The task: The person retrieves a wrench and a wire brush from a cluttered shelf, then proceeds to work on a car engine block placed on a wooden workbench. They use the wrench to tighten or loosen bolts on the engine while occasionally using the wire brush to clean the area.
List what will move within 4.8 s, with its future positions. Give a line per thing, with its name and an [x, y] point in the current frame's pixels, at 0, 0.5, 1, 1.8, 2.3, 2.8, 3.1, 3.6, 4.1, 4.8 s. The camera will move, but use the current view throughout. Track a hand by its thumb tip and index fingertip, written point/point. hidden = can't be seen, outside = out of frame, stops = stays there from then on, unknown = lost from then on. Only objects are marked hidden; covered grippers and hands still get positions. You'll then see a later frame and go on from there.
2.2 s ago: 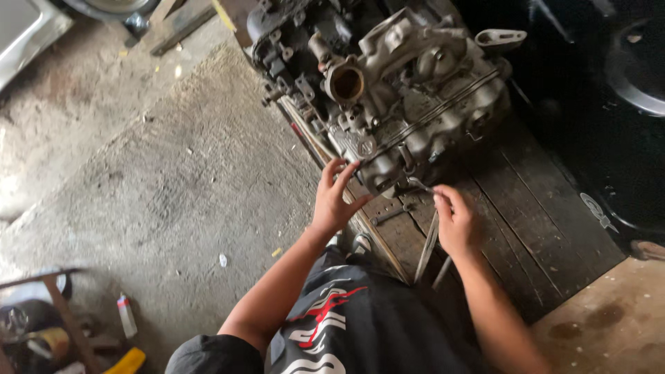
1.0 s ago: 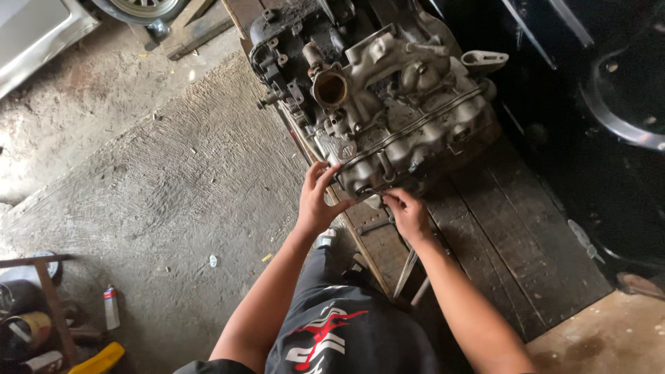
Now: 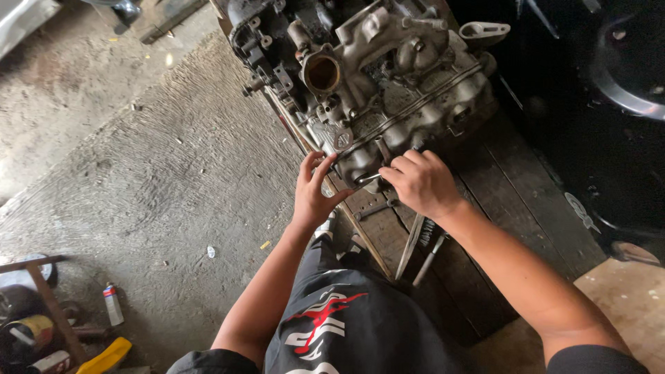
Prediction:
small silver wrench: [378, 176] [414, 175] [379, 192] [378, 193] [376, 192] [386, 180] [382, 175] [409, 174] [371, 195] [362, 194]
right hand: [392, 174]/[385, 171] [425, 181]/[424, 175] [381, 197]/[378, 192] [379, 197]/[377, 193] [377, 197]/[375, 193] [392, 181]/[396, 178] [395, 169]/[391, 170] [418, 181]/[416, 176] [372, 200]/[371, 196] [366, 200]/[363, 196]

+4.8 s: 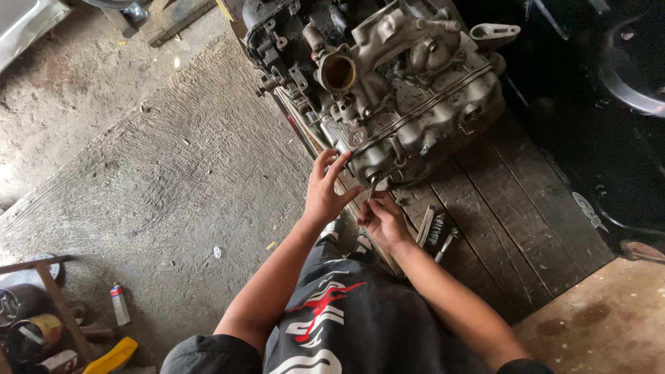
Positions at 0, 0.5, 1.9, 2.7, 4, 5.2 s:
small silver wrench: [370, 194] [384, 184] [379, 198] [369, 194] [388, 190] [374, 200]
right hand: [374, 201]/[371, 196] [384, 190]/[382, 187] [380, 204]/[376, 202] [373, 199]/[366, 196] [389, 196]/[384, 192] [376, 201]/[373, 194]

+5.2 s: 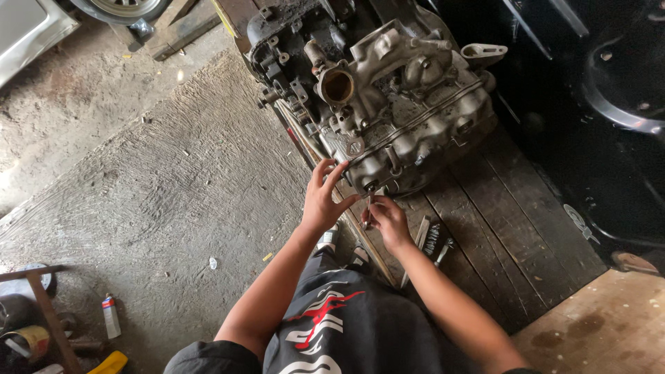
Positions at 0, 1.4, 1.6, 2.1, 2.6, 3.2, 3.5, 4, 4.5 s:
small silver wrench: [370, 206] [365, 200] [378, 201] [376, 202] [390, 182] [383, 187] [387, 181] [387, 178] [385, 201]
right hand: [372, 207]/[369, 201] [368, 203]/[364, 199] [378, 206]/[375, 202] [376, 204]/[375, 200] [398, 184]/[398, 177] [382, 192]/[382, 191] [393, 183]/[394, 180] [404, 175]/[396, 174] [385, 209]/[382, 207]

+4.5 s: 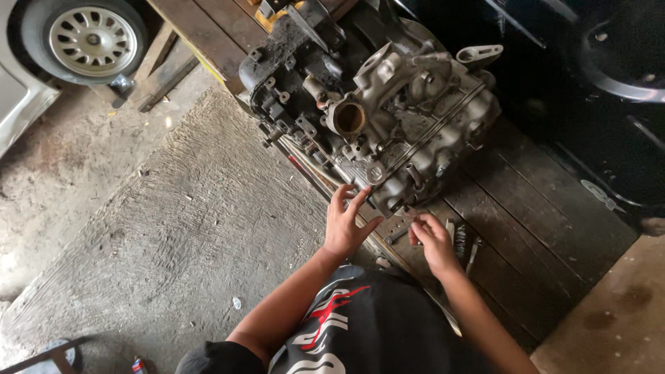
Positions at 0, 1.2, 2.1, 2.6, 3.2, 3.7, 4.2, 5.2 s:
small silver wrench: [412, 218] [399, 214] [400, 210] [407, 198] [422, 205] [399, 217] [397, 217] [408, 199]
right hand: [414, 226]/[411, 224] [400, 216]/[398, 213] [403, 215]/[400, 210] [413, 196]/[414, 193] [426, 210]/[422, 206] [402, 216]/[397, 213] [401, 217]/[396, 213] [414, 198]/[415, 193]

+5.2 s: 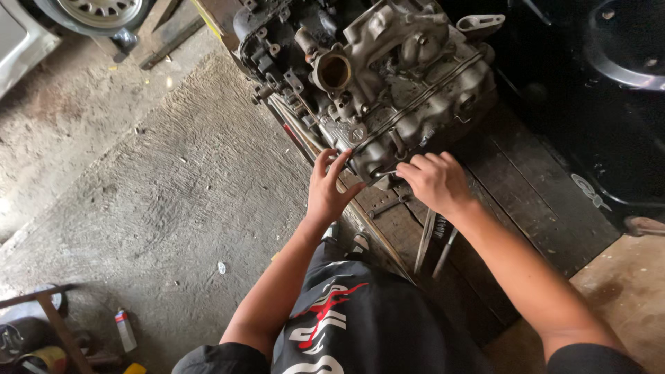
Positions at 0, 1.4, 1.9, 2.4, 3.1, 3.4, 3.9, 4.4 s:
small silver wrench: [394, 172] [377, 195] [372, 189] [394, 172] [393, 186] [384, 187] [383, 189] [375, 186]
right hand: [399, 171]/[401, 167] [381, 198]/[375, 195] [376, 193]/[369, 189] [402, 170]/[402, 168] [399, 191]/[394, 191] [388, 191]/[384, 190] [386, 191]/[382, 190] [378, 187]/[374, 184]

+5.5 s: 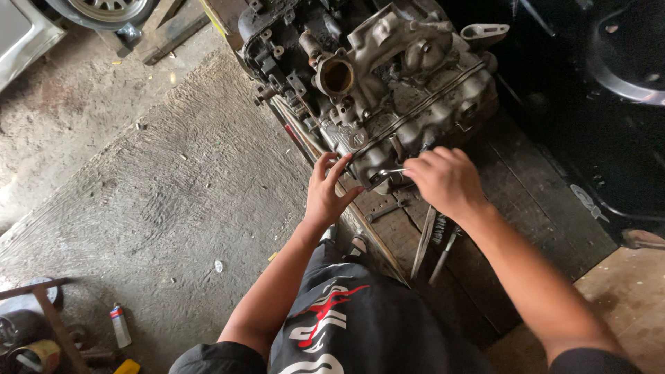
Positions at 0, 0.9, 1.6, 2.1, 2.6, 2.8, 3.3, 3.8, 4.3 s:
small silver wrench: [399, 170] [373, 196] [387, 183] [391, 176] [409, 185] [386, 199] [375, 197] [375, 199] [371, 196]
right hand: [405, 170]/[410, 167] [377, 202]/[373, 201] [392, 190]/[388, 190] [399, 175]/[400, 171] [418, 192]/[412, 188] [390, 204]/[385, 204] [378, 204]/[373, 202] [379, 201]/[374, 199] [375, 200]/[370, 198]

